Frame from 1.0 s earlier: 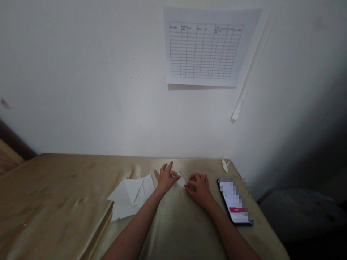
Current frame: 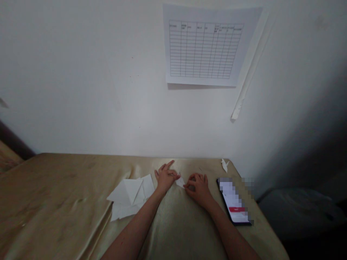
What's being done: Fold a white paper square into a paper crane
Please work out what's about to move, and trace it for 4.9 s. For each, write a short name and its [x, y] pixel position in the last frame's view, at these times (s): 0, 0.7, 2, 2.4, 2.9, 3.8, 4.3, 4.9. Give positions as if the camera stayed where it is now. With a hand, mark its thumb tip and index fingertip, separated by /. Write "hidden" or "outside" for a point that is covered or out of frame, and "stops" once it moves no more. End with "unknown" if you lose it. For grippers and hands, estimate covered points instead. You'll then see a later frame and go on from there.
left hand: [178, 176]/[177, 178] [178, 175]/[178, 175] [177, 173]/[177, 173] [176, 173]/[177, 173] [175, 171]/[176, 170] [181, 188]/[183, 177] [179, 188]/[183, 178] [179, 188]/[180, 176]

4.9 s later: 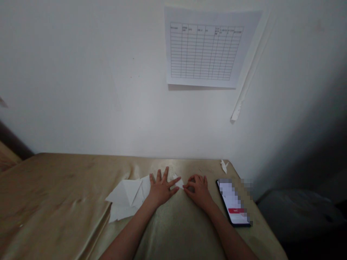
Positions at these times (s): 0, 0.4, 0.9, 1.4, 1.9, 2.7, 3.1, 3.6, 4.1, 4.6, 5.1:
left hand: [178, 188]/[179, 177] [179, 188]/[178, 176] [181, 188]/[176, 174] [181, 187]/[174, 171] [179, 187]/[178, 170] [182, 188]/[179, 175] [180, 185]/[175, 169] [176, 182]/[177, 168] [177, 185]/[179, 180] [180, 185]/[181, 184] [183, 185]/[184, 186]
right hand: [185, 189]/[184, 188] [185, 189]/[184, 188] [185, 189]/[184, 188] [185, 189]/[185, 188] [185, 189]/[184, 188] [185, 188]/[184, 188] [185, 189]/[184, 188] [185, 188]/[186, 187] [190, 184]/[189, 183] [187, 186]/[184, 184] [187, 185]/[185, 185]

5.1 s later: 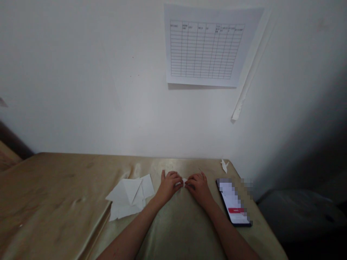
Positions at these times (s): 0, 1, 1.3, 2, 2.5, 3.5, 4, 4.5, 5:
left hand: [182, 185]/[184, 185] [182, 183]/[182, 183] [181, 183]/[181, 183] [180, 184]/[182, 181] [177, 185]/[182, 181] [177, 184]/[181, 179] [179, 183]/[181, 181] [183, 186]/[184, 179] [183, 188]/[184, 178]

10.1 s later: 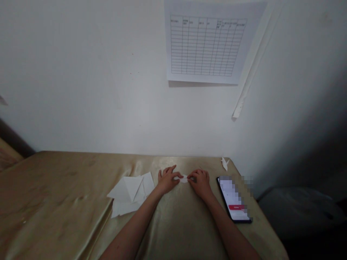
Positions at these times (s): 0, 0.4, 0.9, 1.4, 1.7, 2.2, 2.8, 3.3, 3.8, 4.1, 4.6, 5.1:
left hand: [177, 182]/[182, 178] [181, 182]/[182, 178] [180, 180]/[182, 178] [181, 181]/[181, 174] [181, 181]/[181, 177] [181, 183]/[181, 178] [183, 182]/[183, 177] stops

